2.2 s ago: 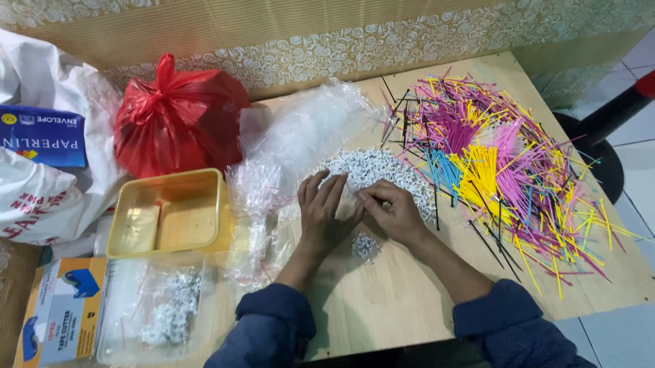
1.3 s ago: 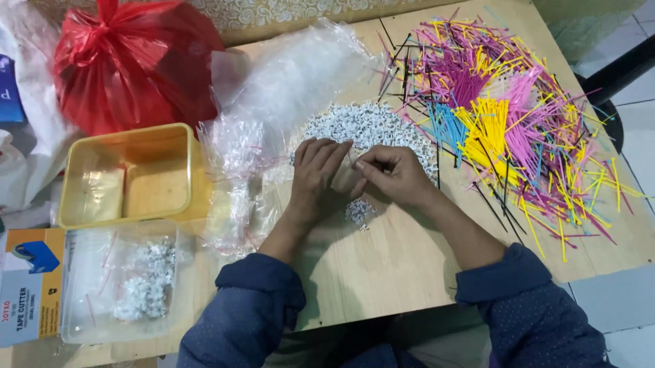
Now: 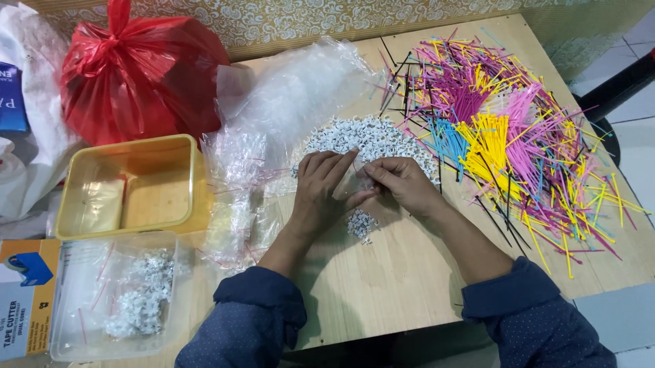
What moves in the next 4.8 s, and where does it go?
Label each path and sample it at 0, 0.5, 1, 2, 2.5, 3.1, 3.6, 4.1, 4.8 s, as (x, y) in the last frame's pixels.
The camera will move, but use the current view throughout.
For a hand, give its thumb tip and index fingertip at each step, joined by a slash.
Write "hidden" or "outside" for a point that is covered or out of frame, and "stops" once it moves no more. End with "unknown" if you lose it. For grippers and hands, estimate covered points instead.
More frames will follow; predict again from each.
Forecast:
small clear zip bag: (355, 181) (355, 181) (354, 176) (338, 178) (338, 181) (358, 192) (353, 184) (335, 177) (340, 184)
left hand: (372, 191)/(357, 148) (368, 189)/(360, 162) (361, 182)/(351, 155) (354, 180)/(341, 146) (358, 183)/(346, 148) (376, 200)/(369, 161) (370, 189)/(360, 154) (354, 176)/(339, 147) (360, 182)/(349, 152)
right hand: (369, 165)/(364, 178) (368, 173)/(367, 173) (374, 164)/(372, 167) (360, 226)/(350, 225) (362, 220)/(355, 216) (374, 179)/(364, 169) (379, 165)/(369, 155) (345, 231)/(351, 226) (367, 234)/(358, 231)

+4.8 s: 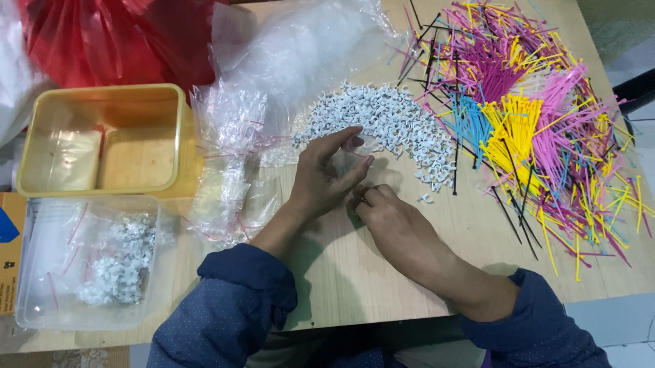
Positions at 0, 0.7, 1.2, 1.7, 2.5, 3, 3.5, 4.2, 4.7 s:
small clear zip bag: (348, 160) (349, 162) (364, 172) (345, 158) (347, 160) (351, 164) (356, 168) (354, 165) (351, 164)
small bunch of white cable clips: hidden (360, 213) (363, 211) (363, 211) hidden hidden (380, 164) (353, 168) (351, 168)
left hand: (370, 161)/(362, 125) (369, 164)/(362, 127) (385, 179)/(380, 141) (367, 158)/(356, 124) (371, 160)/(360, 125) (373, 162)/(366, 128) (375, 170)/(371, 135) (375, 166)/(368, 131) (374, 164)/(367, 128)
right hand: (371, 218)/(361, 214) (368, 206)/(362, 200) (389, 158)/(381, 147) (369, 198)/(369, 172) (375, 226)/(358, 210) (368, 214)/(362, 211) (392, 168)/(388, 154) (400, 209)/(396, 191) (378, 206)/(377, 195)

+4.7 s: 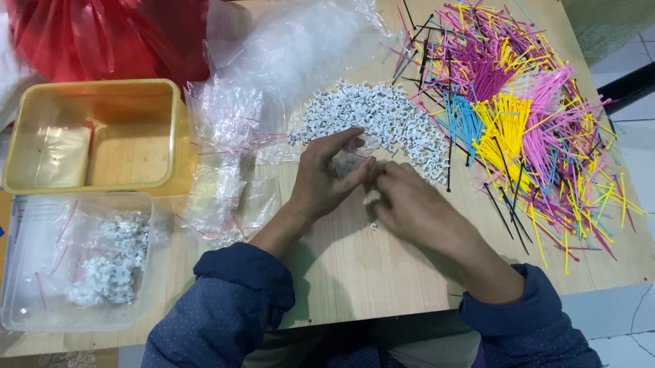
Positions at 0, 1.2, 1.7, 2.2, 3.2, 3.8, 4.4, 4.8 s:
right hand: (375, 204)/(373, 193) (365, 210)/(370, 205) (382, 173)/(381, 161) (370, 201)/(368, 193) (379, 166)/(380, 162) (392, 163)/(386, 154) (385, 166)/(385, 162) (392, 140)/(386, 128)

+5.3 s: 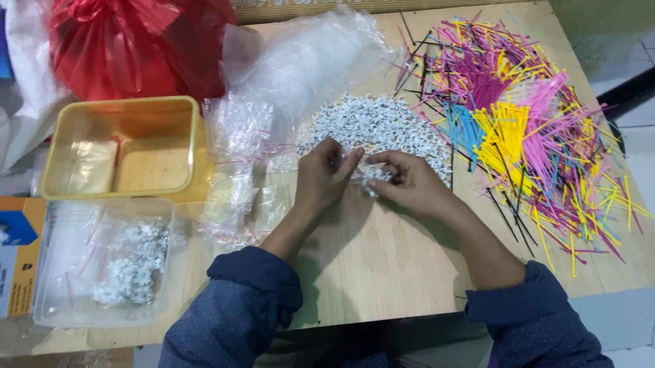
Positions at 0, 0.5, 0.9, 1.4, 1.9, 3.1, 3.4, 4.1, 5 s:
small clear zip bag: (368, 173) (379, 174) (331, 171) (136, 261) stops
small bunch of white cable clips: (375, 174) (378, 176) (323, 182) hidden hidden hidden hidden hidden hidden
left hand: (360, 152)/(341, 159) (355, 166)/(359, 157) (296, 170)/(293, 135) (82, 249)/(57, 226) (250, 217)/(241, 188) (354, 175)/(360, 167) (355, 179)/(358, 173) (346, 183)/(354, 174) (357, 188)/(368, 176)
right hand: (369, 187)/(364, 162) (375, 183)/(375, 166) (322, 189)/(319, 172) (120, 235)/(122, 205) (348, 151)/(345, 136) (394, 165)/(394, 162) (387, 175)/(387, 175) (385, 176)/(378, 168) (384, 183)/(376, 177)

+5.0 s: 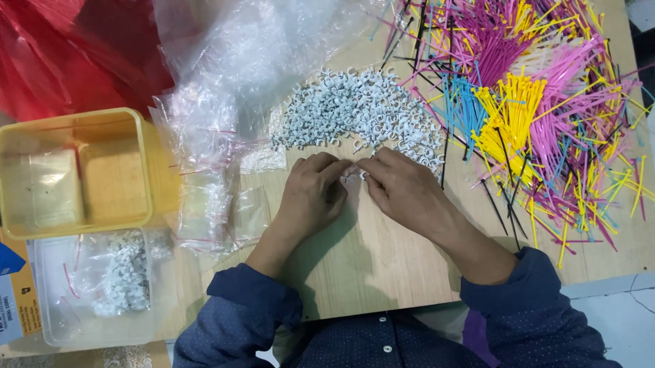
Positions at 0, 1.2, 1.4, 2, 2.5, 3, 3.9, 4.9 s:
left hand: (338, 182)/(351, 167) (321, 170)/(330, 141) (321, 170)/(331, 140) (332, 176)/(349, 162) (338, 176)/(351, 173) (343, 177)/(355, 168) (364, 190)/(362, 160) (349, 180)/(352, 174)
right hand: (369, 177)/(359, 168) (364, 171)/(352, 163) (370, 165)/(359, 155) (395, 150)/(384, 145) (421, 201)/(418, 193) (414, 170)/(408, 160) (398, 188)/(404, 195) (391, 171)/(389, 169)

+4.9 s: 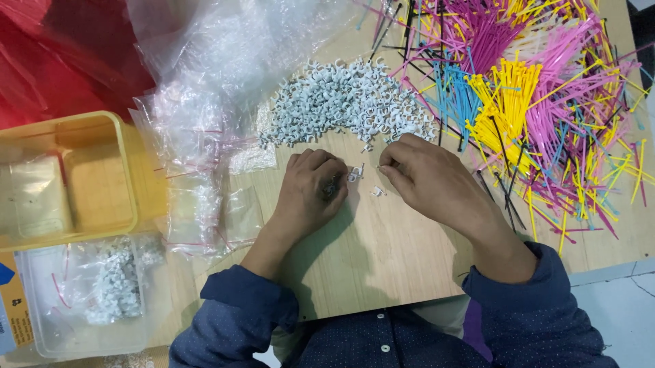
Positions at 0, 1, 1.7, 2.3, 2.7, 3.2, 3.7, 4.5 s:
small bunch of white cable clips: (353, 176) (355, 177) (348, 189) (345, 201) (343, 204) (343, 210) stops
left hand: (344, 181)/(346, 174) (336, 189)/(345, 166) (339, 202)/(343, 178) (334, 187)/(342, 177) (332, 183)/(339, 175) (313, 193)/(323, 188) (312, 192)/(319, 174) (328, 162)/(336, 132)
right hand: (387, 170)/(385, 167) (385, 193)/(378, 175) (363, 196)/(353, 174) (357, 205)/(356, 196) (355, 210)/(355, 204) (365, 193)/(350, 182) (352, 219)/(360, 202) (380, 164)/(380, 154)

